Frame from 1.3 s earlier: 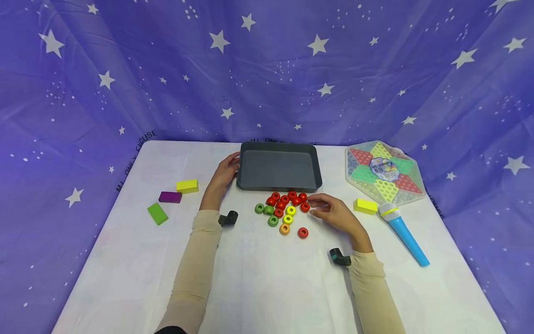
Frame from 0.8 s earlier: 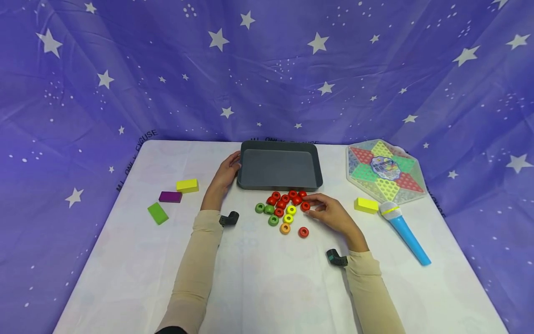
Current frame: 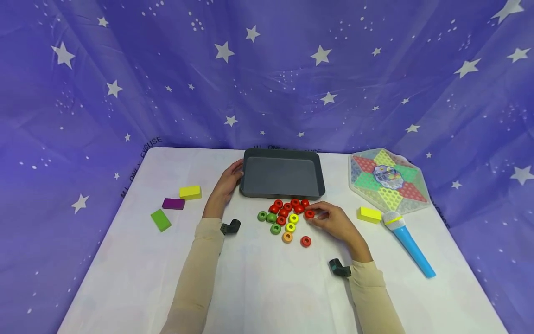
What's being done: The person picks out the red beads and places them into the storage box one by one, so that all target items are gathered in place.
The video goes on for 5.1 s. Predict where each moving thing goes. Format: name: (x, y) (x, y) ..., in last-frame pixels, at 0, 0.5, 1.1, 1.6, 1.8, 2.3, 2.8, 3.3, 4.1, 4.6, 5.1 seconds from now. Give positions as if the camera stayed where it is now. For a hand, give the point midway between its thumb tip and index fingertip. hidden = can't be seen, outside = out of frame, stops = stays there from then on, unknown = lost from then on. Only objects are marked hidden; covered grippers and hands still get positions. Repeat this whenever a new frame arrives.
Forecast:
red bead: (310, 213) (295, 182) (266, 160) (254, 161) stops
right hand: (311, 217) (296, 186) (266, 161) (254, 163) (253, 164) (255, 160) (270, 154) (294, 178) (308, 236) (305, 242) (304, 246)

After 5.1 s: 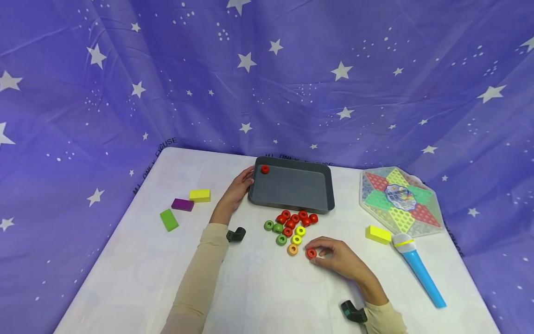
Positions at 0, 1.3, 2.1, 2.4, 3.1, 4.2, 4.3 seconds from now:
red bead: (311, 253) (290, 178) (280, 170) stops
right hand: (311, 259) (290, 179) (280, 172) (280, 171) (279, 171) (297, 175) (300, 180)

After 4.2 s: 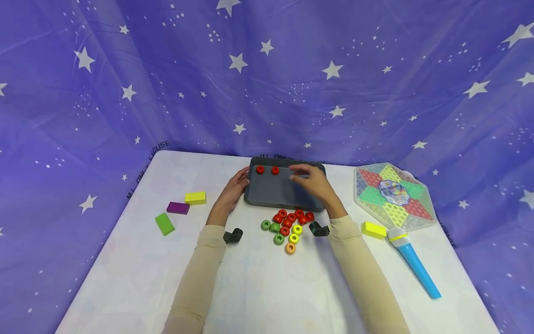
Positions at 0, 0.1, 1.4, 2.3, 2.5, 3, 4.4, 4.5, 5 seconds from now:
red bead: (310, 216) (310, 216) (309, 216) (314, 215) (315, 209) (311, 188) (291, 171) stops
right hand: (292, 174) (294, 179) (313, 220) (315, 218) (316, 211) (313, 190) (292, 171) stops

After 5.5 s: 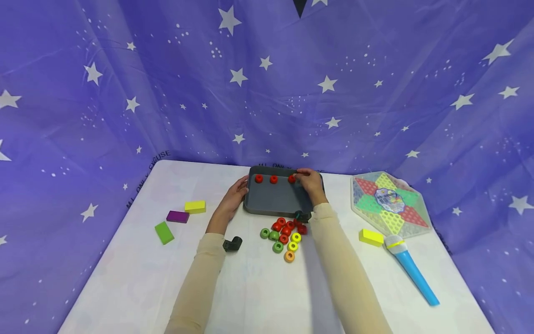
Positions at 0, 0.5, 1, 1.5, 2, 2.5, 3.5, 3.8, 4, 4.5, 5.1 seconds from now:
red bead: (301, 229) (301, 229) (301, 229) (301, 229) (304, 226) (302, 207) (296, 185) stops
right hand: (298, 174) (304, 173) (308, 209) (309, 228) (307, 228) (306, 207) (300, 184) (302, 185) (302, 184) (303, 183) (310, 178)

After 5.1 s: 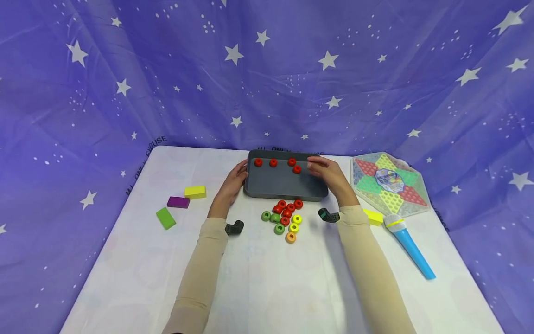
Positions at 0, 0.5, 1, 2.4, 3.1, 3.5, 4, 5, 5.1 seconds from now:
red bead: (298, 204) (298, 204) (298, 204) (297, 208) (296, 179) (287, 170) (286, 168) (280, 167) (280, 166)
right hand: (310, 162) (310, 192) (303, 206) (297, 212) (297, 181) (287, 173) (287, 170) (283, 170) (282, 170)

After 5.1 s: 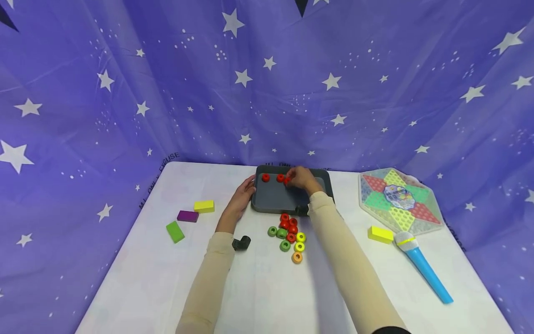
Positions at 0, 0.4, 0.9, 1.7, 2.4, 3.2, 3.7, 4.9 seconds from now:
red bead: (293, 229) (293, 229) (293, 229) (293, 226) (291, 216) (293, 184) stops
right hand: (289, 183) (292, 178) (297, 193) (295, 229) (293, 217) (297, 182) (296, 183) (301, 188)

